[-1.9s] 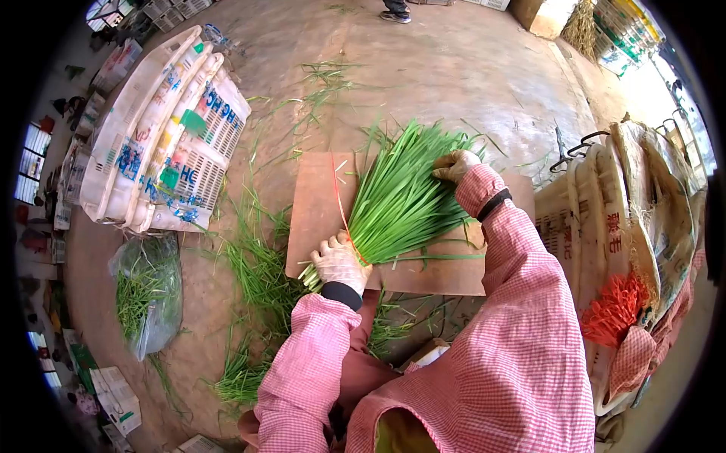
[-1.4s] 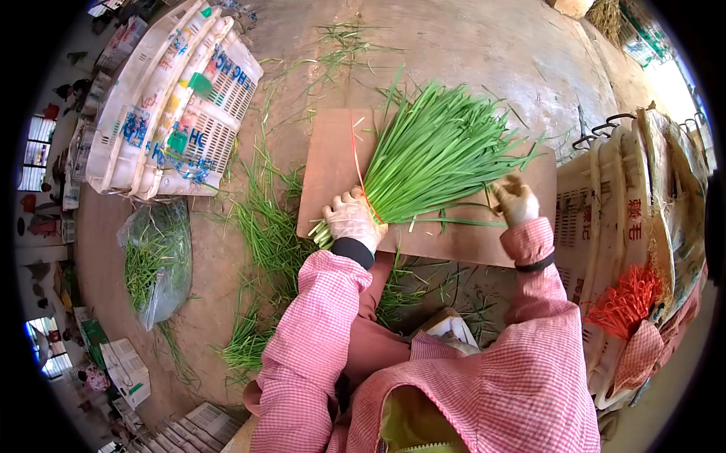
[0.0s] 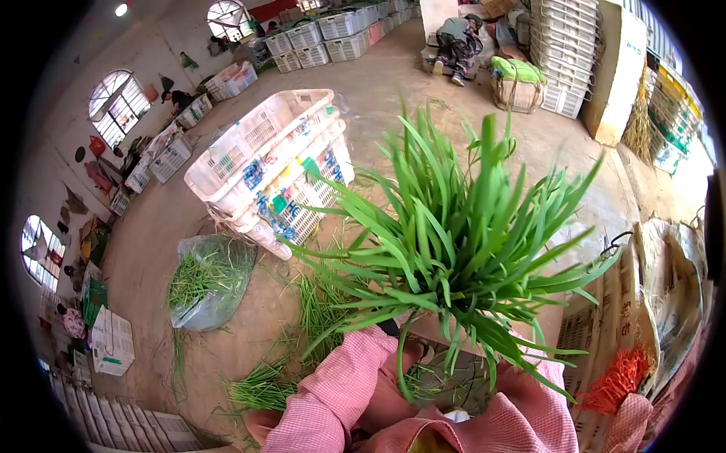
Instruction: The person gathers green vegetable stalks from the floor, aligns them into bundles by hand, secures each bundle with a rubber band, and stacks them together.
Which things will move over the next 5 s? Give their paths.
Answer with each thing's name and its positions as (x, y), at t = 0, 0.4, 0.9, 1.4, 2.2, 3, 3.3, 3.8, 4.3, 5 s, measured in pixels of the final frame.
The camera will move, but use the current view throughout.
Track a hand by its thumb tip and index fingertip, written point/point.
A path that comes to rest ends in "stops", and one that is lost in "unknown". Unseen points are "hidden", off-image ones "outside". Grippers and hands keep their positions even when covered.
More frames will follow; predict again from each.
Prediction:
large tied bundle of green chives: (454, 255) (338, 351) (185, 403) (205, 437) (232, 435) (227, 451) (239, 450) outside outside (192, 452)
red tie band: hidden (279, 322) (135, 370) (152, 411) (180, 409) (183, 432) (193, 429) (176, 437) (154, 432) (146, 430)
left hand: (406, 275)/(408, 257) (288, 328)/(318, 307) (173, 410)/(174, 390) (191, 443)/(191, 424) (211, 451)/(218, 420) outside/(213, 438) outside/(228, 443) outside outside/(186, 441) outside/(178, 440)
right hand: (444, 304)/(446, 274) (351, 284)/(320, 270) (286, 415)/(252, 401) outside outside/(226, 450) (207, 392)/(207, 376) (226, 447)/(219, 423) (225, 440)/(225, 412) (262, 435)/(244, 416) outside/(202, 441)

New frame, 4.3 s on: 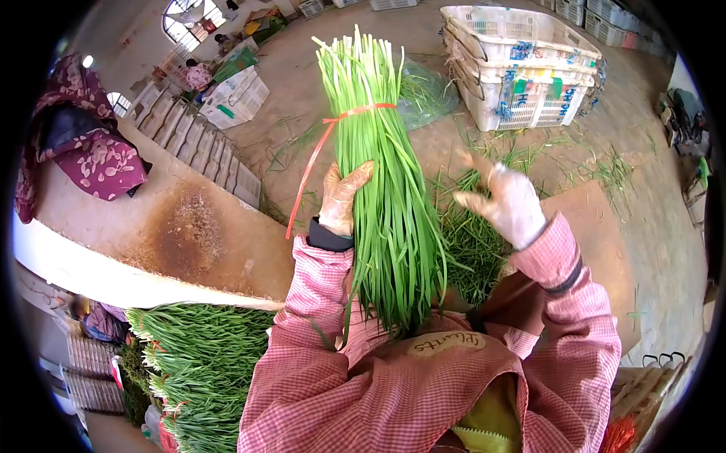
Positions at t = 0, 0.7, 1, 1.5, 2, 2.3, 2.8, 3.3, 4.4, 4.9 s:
large tied bundle of green chives: (383, 187) (353, 171) (322, 200) (378, 279) (376, 278) (379, 279) (379, 277) (384, 278) (364, 267) (374, 259)
red tie band: (340, 117) (318, 115) (308, 150) (365, 253) (367, 252) (368, 253) (369, 251) (375, 254) (361, 235) (398, 209)
left hand: (369, 169)/(366, 154) (329, 172)/(343, 152) (306, 204)/(322, 184) (363, 289)/(377, 281) (364, 286)/(379, 279) (364, 287)/(380, 280) (372, 288)/(381, 277) (382, 292)/(382, 274) (370, 274)/(367, 253) (391, 278)/(364, 233)
right hand: (469, 204)/(469, 175) (384, 178)/(393, 165) (387, 196)/(382, 200) (475, 182)/(478, 168) (422, 234)/(417, 229) (509, 180)/(516, 179) (473, 218)/(479, 221) (452, 175)/(447, 175) (512, 157)/(506, 156) (381, 230)/(377, 237)

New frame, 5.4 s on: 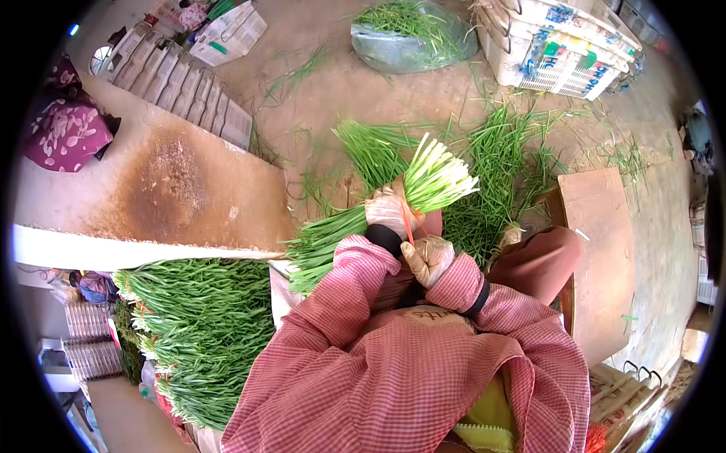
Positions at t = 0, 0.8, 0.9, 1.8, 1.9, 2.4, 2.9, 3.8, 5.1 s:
large tied bundle of green chives: (369, 221) (362, 248) (356, 254) (263, 253) (306, 248) (202, 295) (163, 311) hidden hidden
red tie band: (408, 221) (422, 228) (412, 228) (273, 229) (323, 223) (197, 279) (137, 316) hidden hidden
left hand: (424, 213)/(401, 184) (258, 354)/(248, 334) (238, 293)/(201, 267) (282, 306)/(269, 251) (312, 303)/(309, 253) (242, 341)/(220, 293) (179, 328)/(165, 342) (393, 158)/(399, 133) (368, 145)/(370, 147)
right hand: (403, 249)/(415, 263) (428, 228)/(400, 191) (417, 224)/(387, 195) (366, 180)/(336, 166) (353, 181)/(301, 185) (123, 202)/(130, 182) (345, 130)/(345, 116) (527, 363)/(528, 359) (583, 206)/(592, 203)

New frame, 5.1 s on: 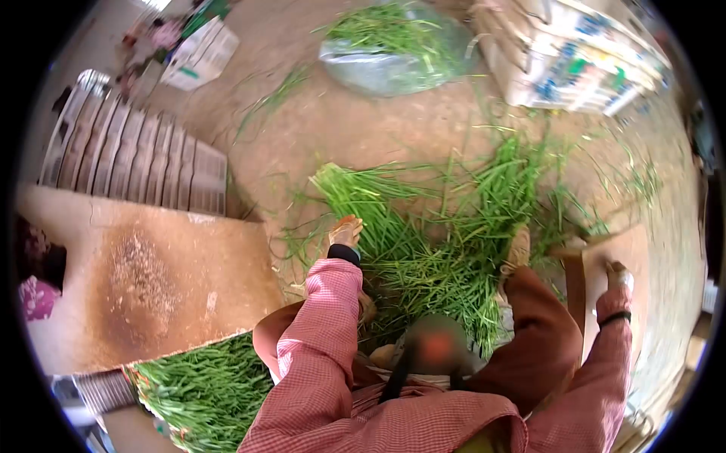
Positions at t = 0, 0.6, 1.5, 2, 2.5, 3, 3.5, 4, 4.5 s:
small loose bunch of green chives: (365, 213) (362, 202) (394, 99) (321, 235) (211, 275) (314, 355) (311, 360) (310, 365) (298, 367)
handful of stray chive leaves: hidden hidden hidden hidden hidden (360, 257) (357, 337) (491, 270) (460, 291)
left hand: (350, 217)/(354, 215) (332, 188)/(317, 193) (287, 166)/(274, 150) (289, 280)/(299, 222) (218, 376)/(175, 316) (256, 410)/(256, 394) (263, 415)/(268, 394) (298, 444)/(297, 426) (308, 449)/(307, 428)
right hand: (602, 269)/(611, 262) (353, 164)/(363, 152) (331, 77)/(337, 59) (197, 259)/(204, 211) (182, 342)/(186, 312) (369, 269)/(357, 263) (358, 364)/(354, 340) (489, 256)/(476, 260) (452, 291)/(443, 297)

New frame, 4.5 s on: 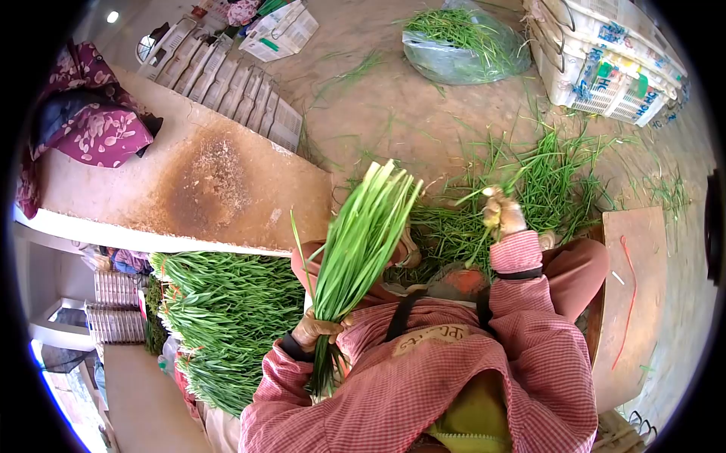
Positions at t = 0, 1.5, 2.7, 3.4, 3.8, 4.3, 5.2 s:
small loose bunch of green chives: (354, 255) (400, 234) (378, 258) (374, 258) (357, 255) (373, 249) (387, 235)
handful of stray chive leaves: (499, 190) (529, 181) (521, 167) (426, 226) (545, 199) (434, 255) (438, 260)
left hand: (342, 330)/(347, 308) (327, 272)/(338, 235) (355, 324)/(363, 304) (364, 326)/(367, 307) (347, 322)/(353, 292) (355, 318)/(364, 316) (384, 292)/(386, 278)
right hand: (493, 189)/(486, 194) (518, 176)/(508, 181) (509, 165)/(499, 171) (411, 249)/(419, 245) (554, 150)/(534, 145) (432, 211)/(423, 220) (427, 253)/(422, 257)

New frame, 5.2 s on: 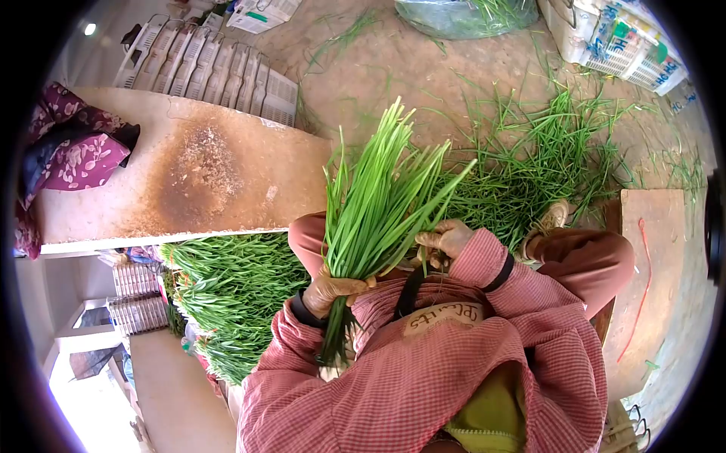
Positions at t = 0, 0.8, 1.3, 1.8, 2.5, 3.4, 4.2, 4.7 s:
small loose bunch of green chives: (369, 221) (372, 213) (379, 192) (407, 242) (410, 252) (411, 249) (401, 252) (387, 269)
handful of stray chive leaves: (431, 243) (446, 224) hidden hidden hidden hidden hidden hidden
left hand: (366, 284)/(370, 267) (344, 289)/(352, 251) (318, 255)/(328, 223) (398, 295)/(417, 253) (415, 305)/(420, 277) (416, 294)/(418, 274) (378, 288)/(412, 274) (371, 248)/(389, 170)
right hand: (417, 238)/(415, 238) (441, 209)/(430, 219) (417, 197)/(419, 194) (424, 193)/(381, 197) (542, 184)/(531, 180) (476, 126)/(465, 125) (451, 255)/(445, 216) (386, 213)/(379, 195)

